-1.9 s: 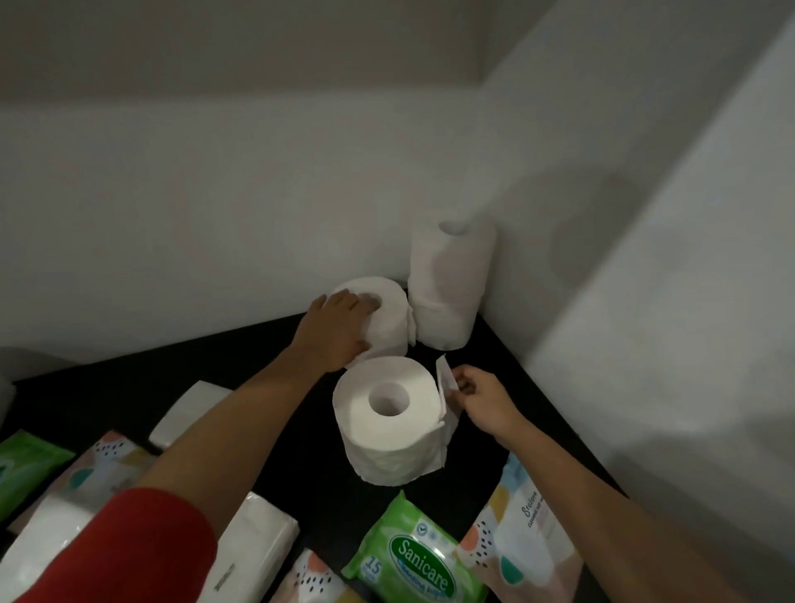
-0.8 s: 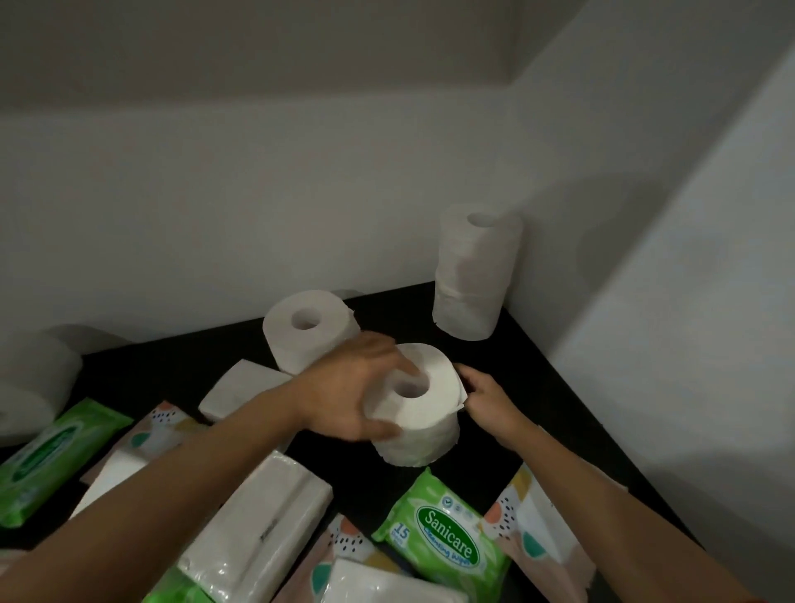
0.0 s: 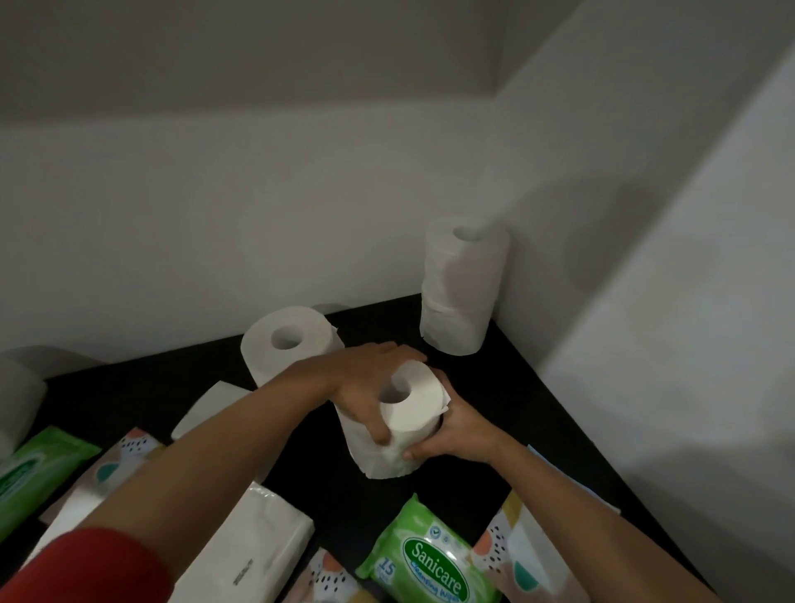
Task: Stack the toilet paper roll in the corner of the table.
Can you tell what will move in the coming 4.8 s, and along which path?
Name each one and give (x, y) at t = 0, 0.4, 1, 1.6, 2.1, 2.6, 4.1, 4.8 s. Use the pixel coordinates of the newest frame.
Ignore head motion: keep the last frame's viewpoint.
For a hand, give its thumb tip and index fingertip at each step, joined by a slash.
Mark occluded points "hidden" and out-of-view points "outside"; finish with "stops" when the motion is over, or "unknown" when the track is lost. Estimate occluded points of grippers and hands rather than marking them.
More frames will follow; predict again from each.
white toilet paper roll: (395, 420) (398, 365) (397, 342) (396, 331) (395, 330) (391, 329) (385, 349) (385, 349)
white toilet paper roll: (291, 347) (291, 347) (291, 347) (291, 347) (291, 347) (291, 347) (354, 285) (397, 274)
left hand: (393, 443)/(425, 358) (403, 381)/(409, 308) (393, 364)/(389, 277) (381, 349)/(373, 271) (390, 350)/(370, 274) (373, 339)/(356, 264) (326, 258)/(315, 274) (359, 249)/(369, 259)
right hand: (406, 459)/(411, 372) (389, 406)/(415, 340) (374, 375)/(420, 327) (380, 360)/(423, 322) (387, 361)/(419, 331) (409, 362)/(435, 339) (327, 325)/(394, 268) (379, 308)/(425, 267)

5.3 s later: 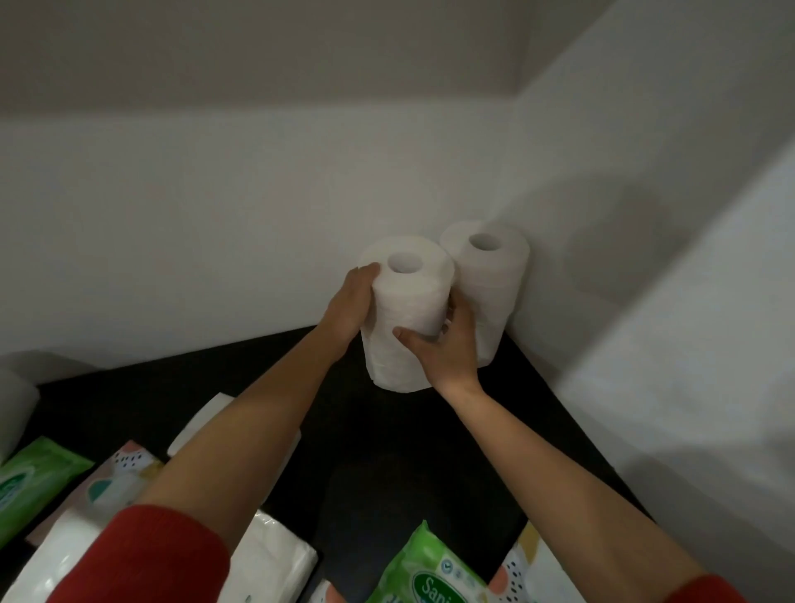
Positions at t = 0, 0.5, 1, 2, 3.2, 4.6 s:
white toilet paper roll: (15, 410) (15, 410) (15, 410) (15, 410) (7, 385) (468, 395)
left hand: (377, 257)/(375, 269) (345, 269)/(368, 300) (335, 273)/(347, 297) outside outside (471, 384)/(435, 406)
right hand: (387, 327)/(435, 285) (455, 343)/(457, 331) (451, 342)/(446, 337) (45, 461)/(41, 459) outside/(18, 407) (466, 469)/(479, 395)

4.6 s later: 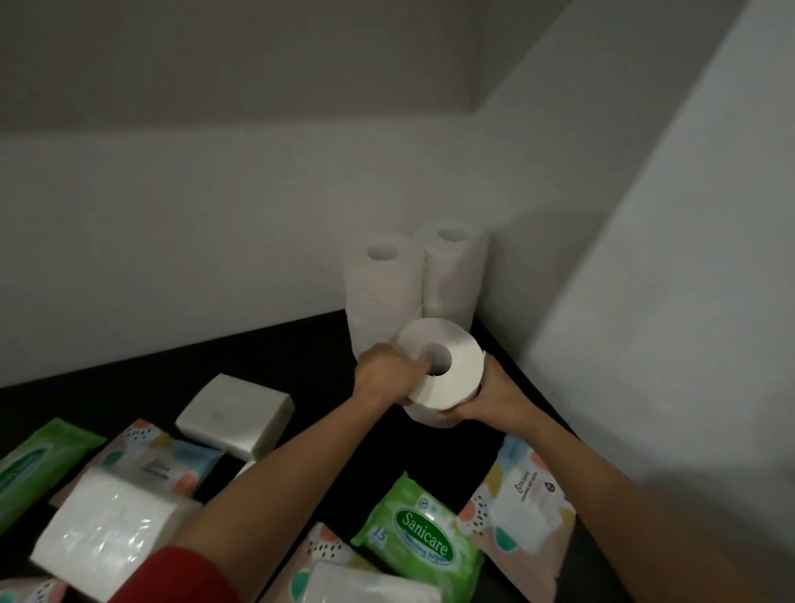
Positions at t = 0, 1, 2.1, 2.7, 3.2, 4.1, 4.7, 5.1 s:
white toilet paper roll: outside outside outside outside outside outside outside (360, 461)
left hand: (438, 351)/(408, 372) (443, 378)/(408, 343) (319, 420)/(300, 383) outside outside outside (72, 544)/(151, 531) (340, 407)/(371, 405)
right hand: (436, 424)/(447, 365) (455, 388)/(467, 334) (339, 388)/(348, 345) outside outside outside outside/(182, 548) (372, 520)/(420, 388)

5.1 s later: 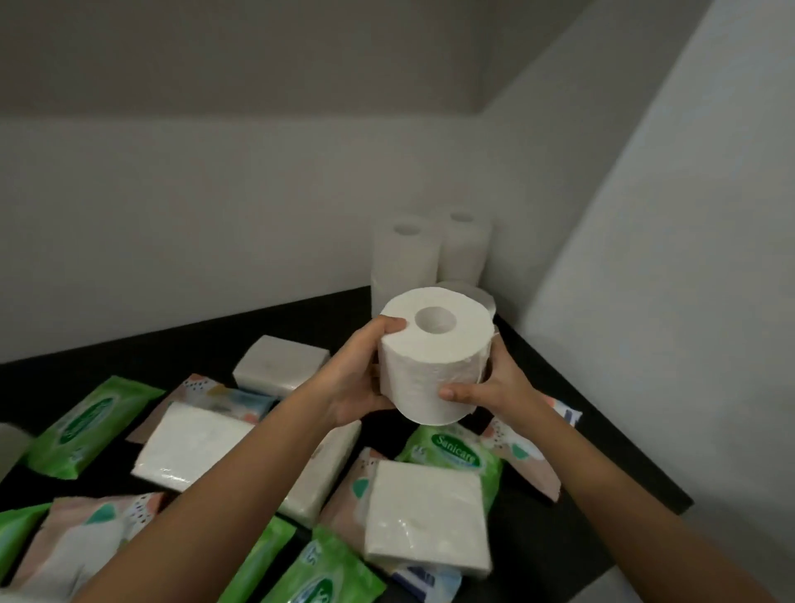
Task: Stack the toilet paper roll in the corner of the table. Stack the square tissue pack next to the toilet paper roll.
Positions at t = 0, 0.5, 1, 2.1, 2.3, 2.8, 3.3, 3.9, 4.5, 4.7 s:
white toilet paper roll: (435, 354) (478, 289) (484, 268) (473, 274) stops
left hand: (408, 327)/(420, 337) (451, 269)/(465, 275) (472, 251)/(471, 260) (457, 253)/(446, 273) (456, 253)/(446, 269) (453, 252)/(445, 268) (461, 254)/(449, 272) (451, 271)/(429, 292) (480, 405)/(466, 385) (491, 425)/(478, 400)
right hand: (444, 397)/(462, 318) (479, 320)/(488, 276) (491, 293)/(487, 256) (497, 257)/(476, 261) (499, 256)/(476, 262) (497, 254)/(473, 263) (504, 252)/(474, 264) (538, 264)/(515, 280) (506, 413)/(526, 378) (510, 428)/(537, 378)

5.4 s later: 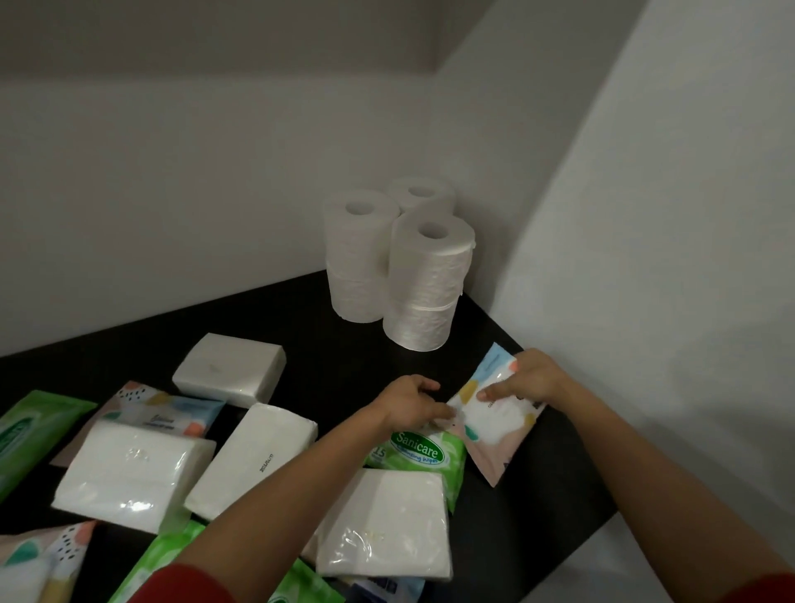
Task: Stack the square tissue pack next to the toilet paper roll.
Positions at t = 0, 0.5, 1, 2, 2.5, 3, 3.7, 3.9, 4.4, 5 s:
pink and blue wet wipes pack: (494, 410) (362, 391) (256, 487) (221, 552) (217, 567) stops
white square tissue pack: (384, 522) (384, 522) (384, 522) (294, 491) (271, 445) (298, 375) (345, 379) stops
white square tissue pack: (230, 368) (230, 368) (230, 368) (230, 368) (230, 368) (230, 368) (230, 368) (230, 368) (239, 367) (256, 333)
left hand: (457, 414)/(441, 389) (331, 356)/(335, 344) (206, 458)/(212, 452) (132, 547)/(130, 529) (202, 422)/(223, 413) (262, 369)/(251, 359) (305, 380)/(298, 355) (293, 367)/(288, 343) (229, 362)/(200, 334) (251, 346)/(225, 329)
right hand: (479, 400)/(493, 386) (370, 372)/(369, 360) (318, 525)/(312, 455) (236, 543)/(239, 416) (219, 493)/(195, 366) (264, 382)/(295, 312) (334, 376)/(380, 341) (333, 373)/(358, 322) (258, 365)/(284, 349) (282, 339)/(291, 307)

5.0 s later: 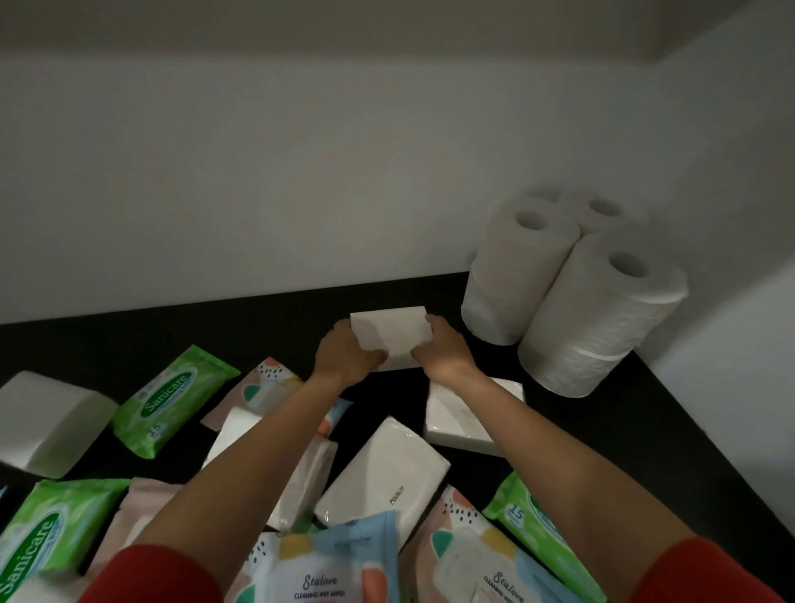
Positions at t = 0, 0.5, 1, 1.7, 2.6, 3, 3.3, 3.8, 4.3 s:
white square tissue pack: (473, 414) (473, 414) (473, 414) (473, 414) (470, 396) (441, 327) (435, 305) stops
white square tissue pack: (391, 337) (418, 322) (435, 320) (433, 317) (444, 335) stops
left hand: (385, 350)/(360, 325) (405, 332)/(389, 320) (419, 336)/(403, 317) (419, 337)/(397, 319) (453, 384)/(432, 387) (418, 318)/(406, 322) (411, 298)/(396, 304) (412, 291)/(397, 302) (413, 291)/(402, 309)
right hand: (416, 350)/(426, 314) (444, 336)/(442, 327) (464, 335)/(455, 336) (460, 328)/(463, 341) (469, 391)/(475, 388) (453, 317)/(462, 309) (468, 312)/(463, 311) (484, 317)/(468, 326) (481, 306)/(466, 323)

